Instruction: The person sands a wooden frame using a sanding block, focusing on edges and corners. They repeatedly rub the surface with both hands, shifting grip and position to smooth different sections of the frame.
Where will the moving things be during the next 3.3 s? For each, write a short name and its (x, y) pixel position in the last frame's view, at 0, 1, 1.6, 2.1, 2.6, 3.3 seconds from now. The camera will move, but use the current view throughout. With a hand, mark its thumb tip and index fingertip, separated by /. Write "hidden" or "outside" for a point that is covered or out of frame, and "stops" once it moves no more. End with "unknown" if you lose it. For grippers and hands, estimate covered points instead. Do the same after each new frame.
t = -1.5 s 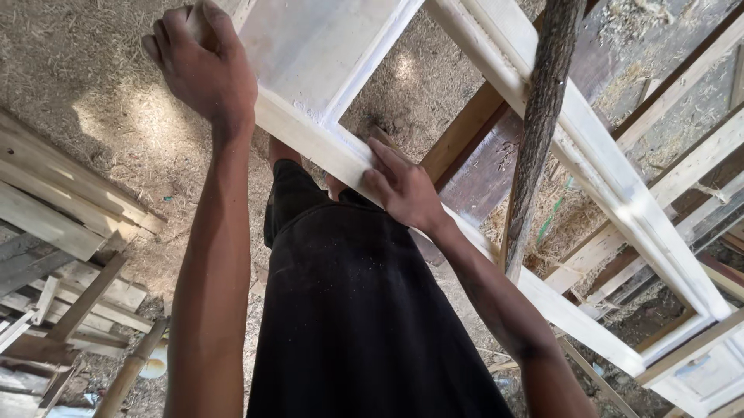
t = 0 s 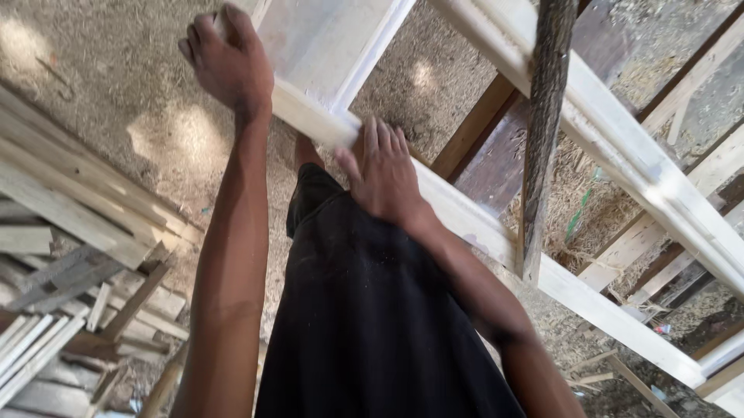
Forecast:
small brown sanding block: (365, 144) (394, 138) (407, 141) (391, 131) (379, 121) (365, 127)
right hand: (341, 147)/(374, 117) (376, 163)/(380, 112) (401, 168)/(396, 143) (373, 140)/(378, 114) (351, 109)/(353, 116) (344, 130)/(362, 107)

